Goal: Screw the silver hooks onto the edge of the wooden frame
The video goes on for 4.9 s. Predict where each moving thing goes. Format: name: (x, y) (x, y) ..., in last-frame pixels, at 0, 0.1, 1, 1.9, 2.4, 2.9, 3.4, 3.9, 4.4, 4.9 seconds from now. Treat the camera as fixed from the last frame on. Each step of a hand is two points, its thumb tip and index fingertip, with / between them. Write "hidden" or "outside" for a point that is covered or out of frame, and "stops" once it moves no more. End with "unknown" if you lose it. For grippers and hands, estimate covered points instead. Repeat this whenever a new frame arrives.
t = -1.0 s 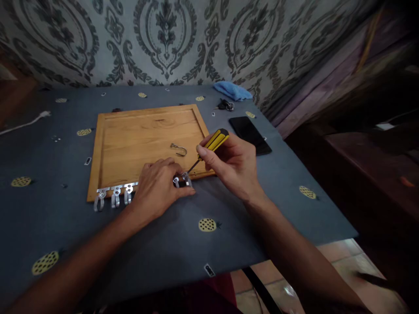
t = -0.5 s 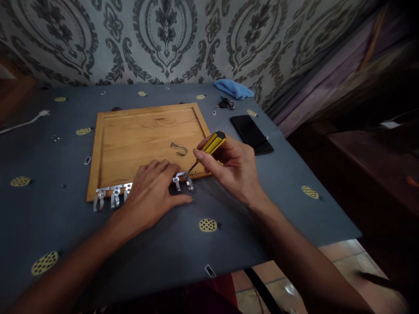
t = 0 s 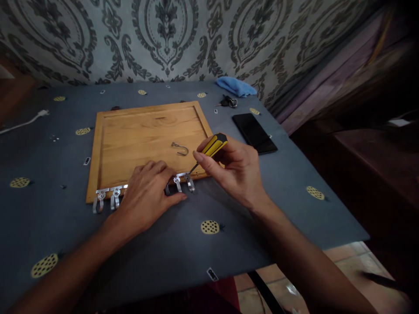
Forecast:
left hand: (183, 194)/(177, 178) (182, 193)/(177, 179) (193, 193)/(182, 178) (191, 189)/(183, 180) stops
right hand: (193, 153)/(199, 157) (192, 153)/(200, 159) (189, 157)/(200, 162) (194, 154)/(202, 158) (196, 163)/(193, 155) (194, 160)/(191, 148) (193, 156)/(190, 138) (192, 160)/(190, 150) (189, 165)/(191, 156) (184, 162)/(195, 157)

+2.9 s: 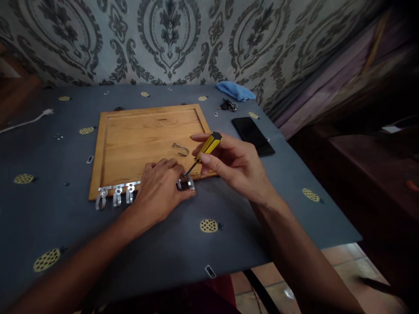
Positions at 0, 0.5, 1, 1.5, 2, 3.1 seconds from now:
right hand: (196, 159)/(193, 148) (195, 155)/(192, 139) (194, 159)/(191, 149) (191, 164)/(192, 155) (186, 161)/(197, 157) (184, 161)/(194, 160)

